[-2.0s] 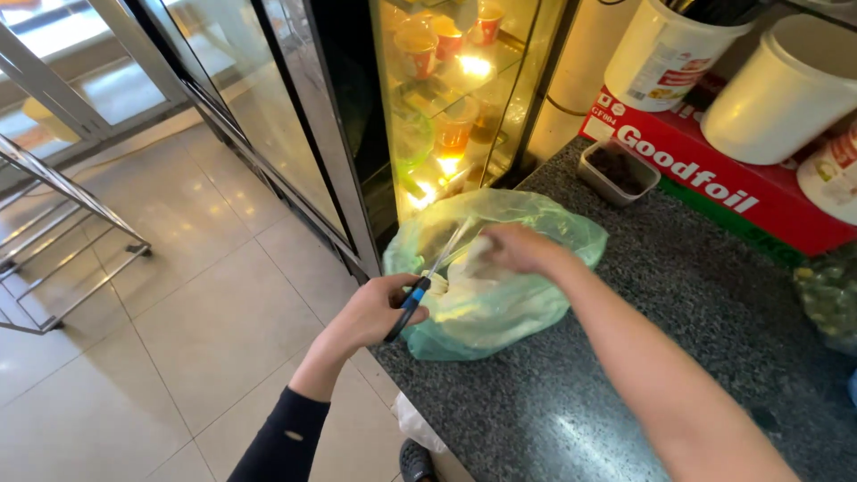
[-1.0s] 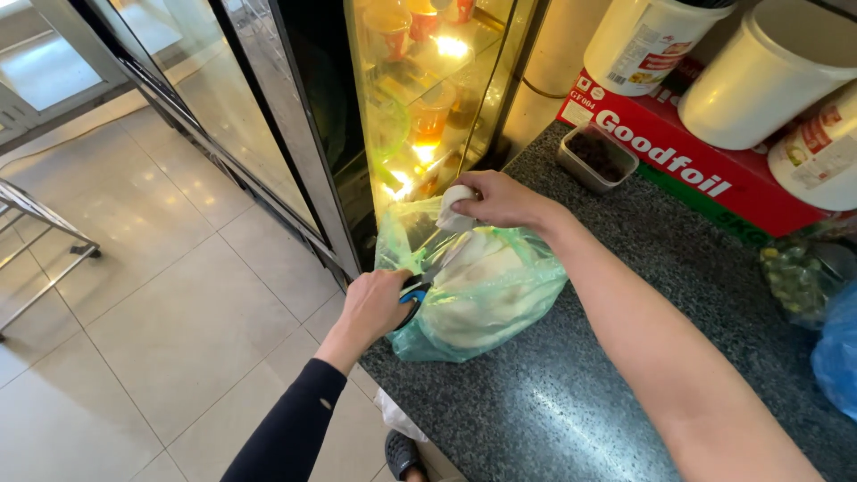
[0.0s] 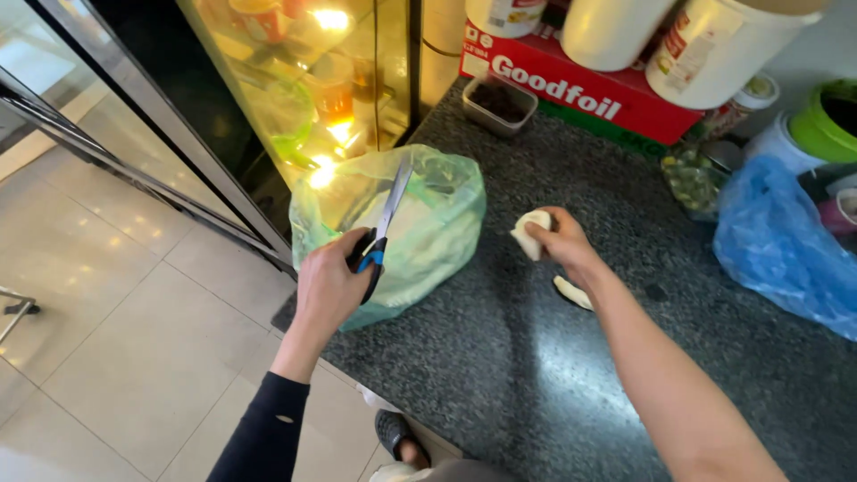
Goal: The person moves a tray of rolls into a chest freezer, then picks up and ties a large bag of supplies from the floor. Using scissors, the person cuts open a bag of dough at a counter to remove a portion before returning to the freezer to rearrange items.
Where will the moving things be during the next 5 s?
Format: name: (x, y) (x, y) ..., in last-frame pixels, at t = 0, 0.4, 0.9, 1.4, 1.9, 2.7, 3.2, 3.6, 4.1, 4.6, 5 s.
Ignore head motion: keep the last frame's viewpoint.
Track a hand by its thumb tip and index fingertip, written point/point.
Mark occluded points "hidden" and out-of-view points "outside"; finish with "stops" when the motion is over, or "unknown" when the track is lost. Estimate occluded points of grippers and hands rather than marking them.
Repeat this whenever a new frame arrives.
black and blue scissors: (379, 238) (351, 268) (322, 352) (357, 269) (381, 281) (370, 305) (400, 298) (381, 266) (399, 217) (441, 222) (388, 226)
green plastic bag of dough: (398, 234) (398, 234) (395, 235) (395, 233) (409, 234) (402, 239) (415, 235) (416, 235) (424, 243) stops
left hand: (375, 258)/(367, 232) (347, 282)/(338, 262) (316, 362)/(314, 347) (366, 295)/(372, 271) (380, 302)/(373, 272) (358, 321)/(346, 283) (378, 318)/(376, 287) (361, 283)/(353, 266) (381, 199)/(374, 195) (444, 210)/(446, 191) (367, 217)/(364, 220)
right hand: (528, 225)/(535, 210) (518, 194)/(538, 173) (402, 279)/(408, 278) (413, 242)/(409, 239) (480, 232)/(482, 201) (460, 245)/(447, 228) (485, 239)/(495, 213) (428, 241)/(461, 221) (455, 255)/(464, 233) (466, 261)/(464, 239) (464, 248)/(472, 231)

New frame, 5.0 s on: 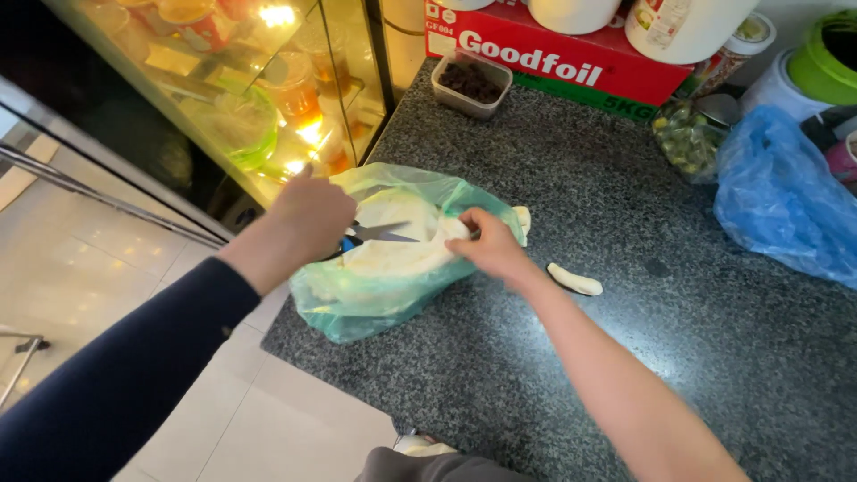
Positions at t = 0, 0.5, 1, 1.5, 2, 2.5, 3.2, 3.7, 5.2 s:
black and blue scissors: (362, 234) (383, 255) (396, 251) (403, 258) (383, 224) (463, 312) (458, 340) stops
green plastic bag of dough: (394, 253) (394, 253) (394, 253) (394, 253) (394, 253) (394, 253) (403, 248) (366, 272) (387, 282)
small lump of dough: (454, 232) (435, 219) (436, 219) (441, 205) (518, 185) (566, 230) (575, 236) stops
left hand: (337, 228)/(335, 231) (344, 275)/(351, 262) (365, 274)/(367, 248) (382, 255)/(381, 255) (369, 245)/(361, 219) (449, 325)/(442, 291) (370, 288)/(378, 256) (257, 222)/(255, 220) (447, 241)/(392, 171)
right hand: (448, 246)/(455, 225) (431, 225)/(441, 206) (433, 221)/(443, 206) (436, 211)/(447, 197) (530, 177)/(514, 162) (558, 237)/(563, 217) (455, 230)/(456, 195) (418, 139)/(418, 122) (393, 175)/(377, 181)

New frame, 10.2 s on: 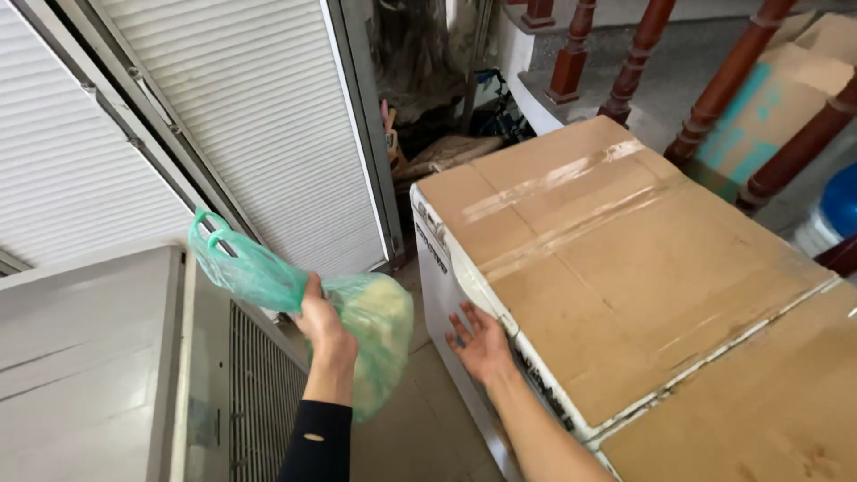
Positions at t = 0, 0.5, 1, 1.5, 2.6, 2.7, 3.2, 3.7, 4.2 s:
green plastic bag of dough: (367, 331) (413, 300) (501, 269) (527, 201) (504, 247) (504, 247) (504, 247) (504, 247) hidden
cardboard-covered chest freezer lid: (616, 261) (686, 123) (762, 75) (774, 114) (774, 114) (775, 42) (729, 71) (587, 205) (567, 239)
left hand: (312, 276)/(297, 271) (361, 236)/(365, 236) (448, 181)/(446, 178) (514, 129)/(524, 138) outside outside outside (515, 221)/(540, 200) (482, 288)/(509, 265)
right hand: (476, 311)/(466, 306) (610, 89)/(613, 69) (785, 74)/(811, 51) (603, 203)/(596, 195) (707, 92)/(701, 84) (739, 64)/(737, 52) outside (723, 215)/(738, 185) (659, 258)/(663, 248)

